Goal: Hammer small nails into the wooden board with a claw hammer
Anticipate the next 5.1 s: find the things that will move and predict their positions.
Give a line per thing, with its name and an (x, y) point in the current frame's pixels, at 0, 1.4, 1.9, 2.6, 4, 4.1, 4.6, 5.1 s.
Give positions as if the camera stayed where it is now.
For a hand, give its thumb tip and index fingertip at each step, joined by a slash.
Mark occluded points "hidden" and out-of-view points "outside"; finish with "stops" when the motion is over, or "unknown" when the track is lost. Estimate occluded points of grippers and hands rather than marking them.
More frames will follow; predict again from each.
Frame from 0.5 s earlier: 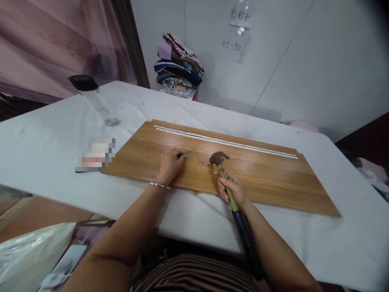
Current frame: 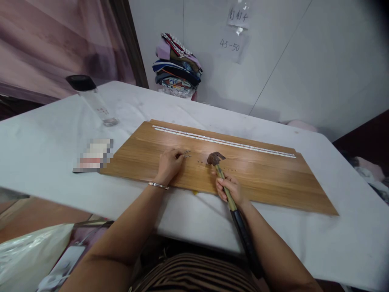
left hand: (183, 155)/(185, 155) (183, 155)/(186, 155) (183, 155)/(186, 154) (181, 160)/(180, 162) (183, 157)/(181, 161) (182, 156)/(181, 159) (177, 148)/(178, 148) (180, 143)/(177, 142)

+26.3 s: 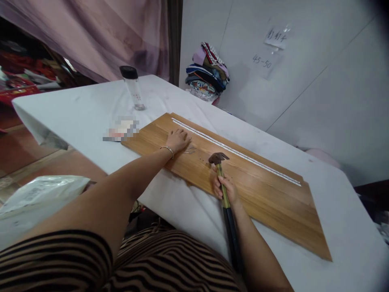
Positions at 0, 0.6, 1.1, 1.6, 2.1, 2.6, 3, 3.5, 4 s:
right hand: (219, 177)/(214, 170) (218, 177)/(214, 171) (218, 178)/(213, 171) (218, 178)/(214, 170) (217, 178)/(213, 172) (217, 177)/(213, 172) (217, 177)/(213, 172) (216, 177)/(215, 179) (216, 178)/(212, 172)

